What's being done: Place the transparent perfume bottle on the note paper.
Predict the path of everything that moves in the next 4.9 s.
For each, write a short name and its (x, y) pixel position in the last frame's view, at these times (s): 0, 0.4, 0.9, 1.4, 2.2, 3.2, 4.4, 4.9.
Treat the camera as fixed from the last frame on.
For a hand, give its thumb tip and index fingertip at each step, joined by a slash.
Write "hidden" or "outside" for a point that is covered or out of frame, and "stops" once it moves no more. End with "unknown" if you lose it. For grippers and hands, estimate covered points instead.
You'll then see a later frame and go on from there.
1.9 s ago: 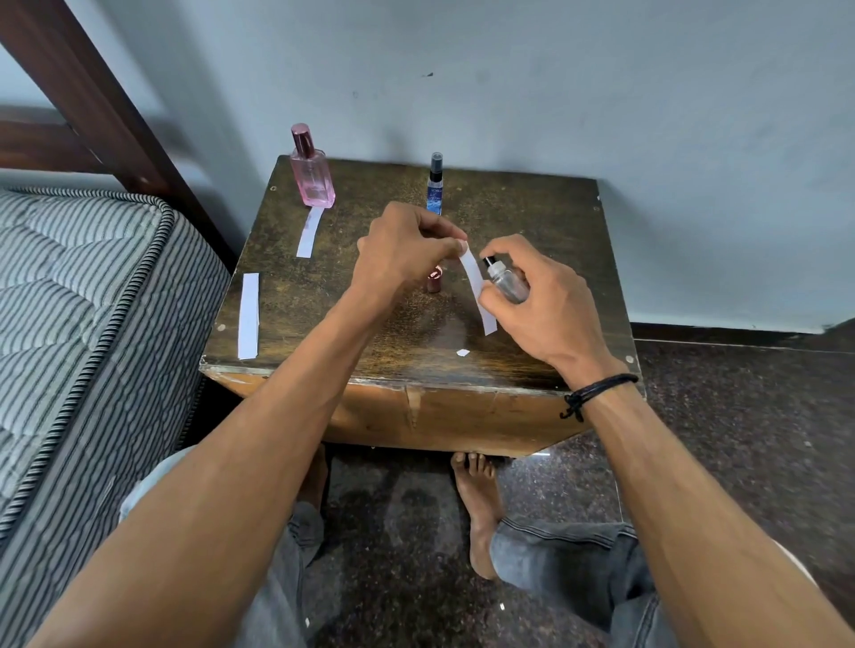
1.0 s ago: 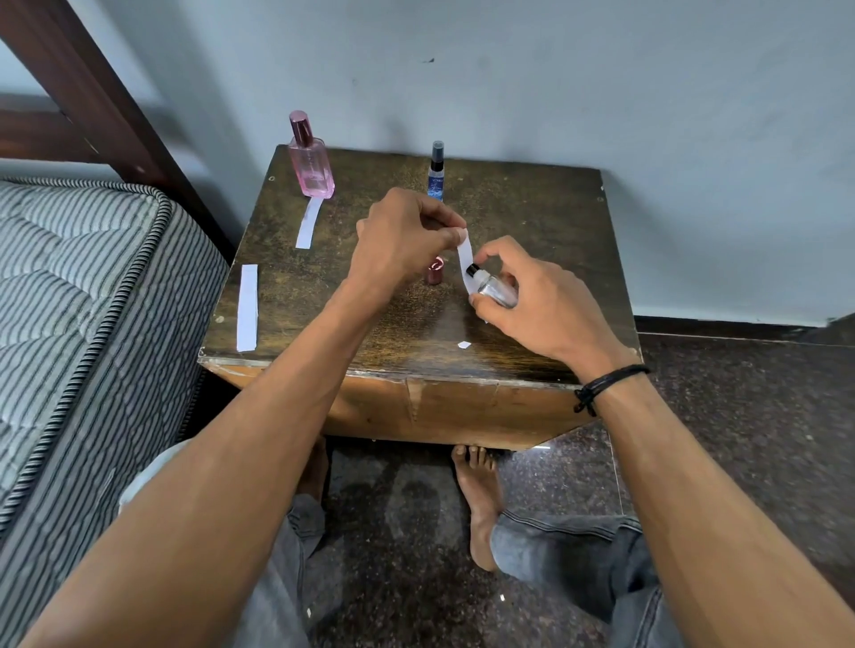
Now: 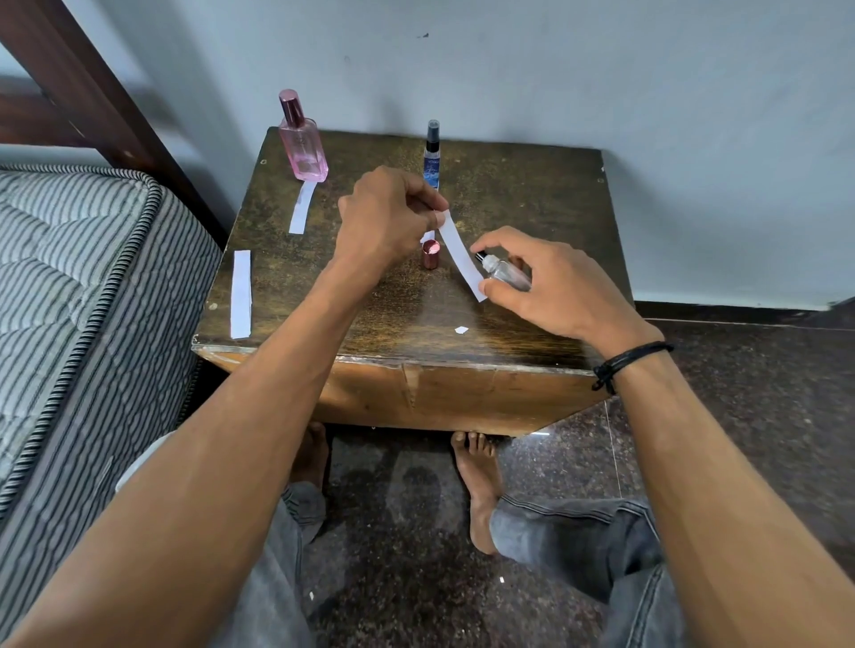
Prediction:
clear glass perfume bottle: (508, 273) (496, 281) (499, 283) (496, 286) (501, 283) (534, 261) (529, 259) (525, 253)
metallic pink bottle cap: (430, 254) (430, 254) (430, 254) (430, 254) (430, 254) (430, 254) (430, 254) (446, 220)
white paper strip: (461, 258) (457, 256) (457, 254) (456, 256) (458, 256) (471, 269) (477, 285) (477, 285)
left hand: (445, 216)/(447, 210) (443, 215)/(445, 210) (444, 216)/(444, 210) (444, 214)/(446, 212) (443, 218)/(446, 214) (451, 218)/(454, 216) (455, 253)/(450, 226) (452, 236)/(460, 210)
right hand: (482, 280)/(474, 244) (474, 286)/(468, 257) (474, 290)/(471, 262) (474, 299)/(474, 265) (474, 297)/(475, 263) (503, 257)/(514, 223) (504, 250)/(516, 212) (514, 243)/(515, 213)

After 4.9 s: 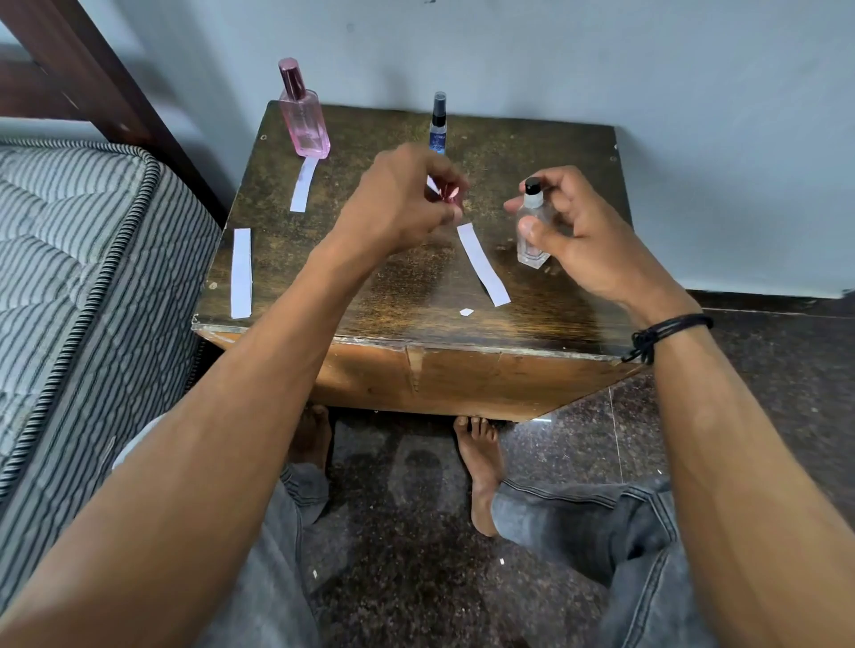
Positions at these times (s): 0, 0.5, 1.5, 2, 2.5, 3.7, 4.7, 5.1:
clear glass perfume bottle: (533, 233) (520, 235) (516, 235) (517, 236) (513, 226) (381, 221) stops
metallic pink bottle cap: (452, 195) (516, 160) (523, 198) (525, 197) (525, 176) (374, 176) stops
white paper strip: (482, 265) (482, 265) (482, 265) (482, 265) (482, 265) (482, 265) (483, 261) (499, 257)
left hand: (458, 215)/(466, 188) (513, 182)/(517, 130) (519, 209)/(539, 175) (522, 207)/(539, 169) (521, 198)/(536, 138) (390, 212)/(383, 143) (384, 218)/(379, 131) (386, 122)/(404, 100)
right hand: (522, 222)/(523, 191) (520, 231)/(522, 195) (500, 255)/(521, 215) (503, 254)/(522, 216) (501, 241)/(519, 205) (470, 215)/(467, 205) (489, 214)/(473, 201) (516, 209)/(504, 196)

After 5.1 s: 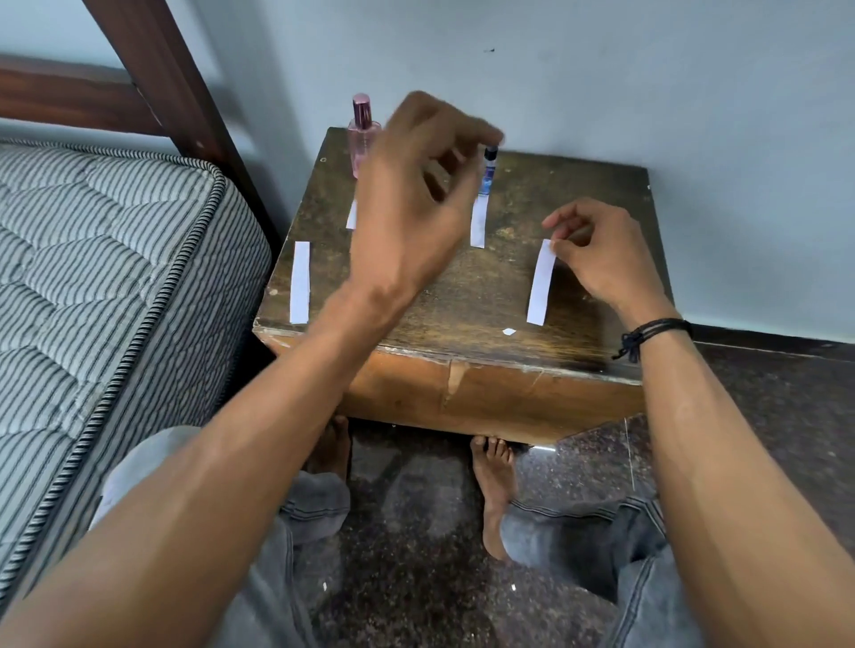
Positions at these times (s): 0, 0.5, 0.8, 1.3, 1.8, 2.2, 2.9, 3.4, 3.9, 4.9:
white paper strip: (541, 282) (569, 277) (585, 258) (605, 235) (610, 233) stops
left hand: (468, 159)/(485, 141) (522, 297)/(538, 286) (541, 298)/(549, 268) (578, 272)/(588, 244) (591, 270)/(602, 246) (593, 273)/(603, 246) (594, 271)/(604, 244) (592, 273)/(603, 240) (536, 288)/(557, 272) (411, 254)/(414, 230)
right hand: (558, 239)/(548, 227) (580, 243)/(577, 229) (594, 226)/(594, 213) (612, 208)/(614, 186) (609, 205)/(610, 184) (607, 202)/(610, 183) (623, 193)/(621, 182) (626, 191)/(623, 181) (578, 212)/(572, 207) (436, 258)/(437, 228)

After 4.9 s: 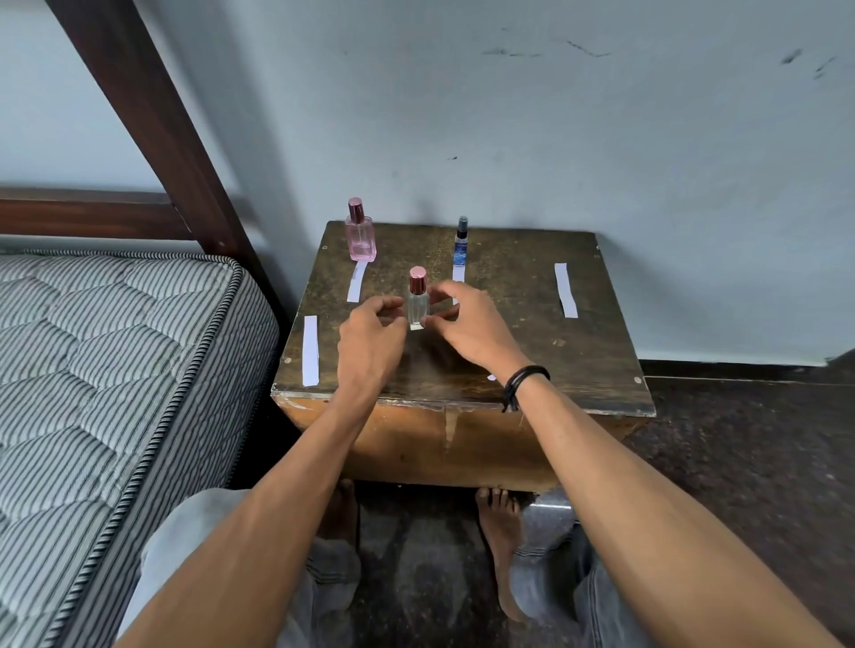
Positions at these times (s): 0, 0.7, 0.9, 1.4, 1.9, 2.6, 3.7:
clear glass perfume bottle: (417, 307) (465, 294) (500, 287) (557, 250) (568, 250) stops
metallic pink bottle cap: (417, 279) (470, 267) (507, 259) (566, 224) (576, 225) stops
left hand: (403, 319)/(404, 299) (446, 319)/(457, 291) (480, 320)/(491, 285) (537, 284)/(548, 252) (542, 291)/(558, 256) (538, 291)/(554, 258) (438, 365)/(447, 337)
right hand: (425, 321)/(423, 296) (468, 308)/(470, 287) (502, 298)/(503, 278) (555, 262)/(556, 240) (568, 263)/(568, 242) (567, 267)/(571, 240) (584, 287)/(596, 263)

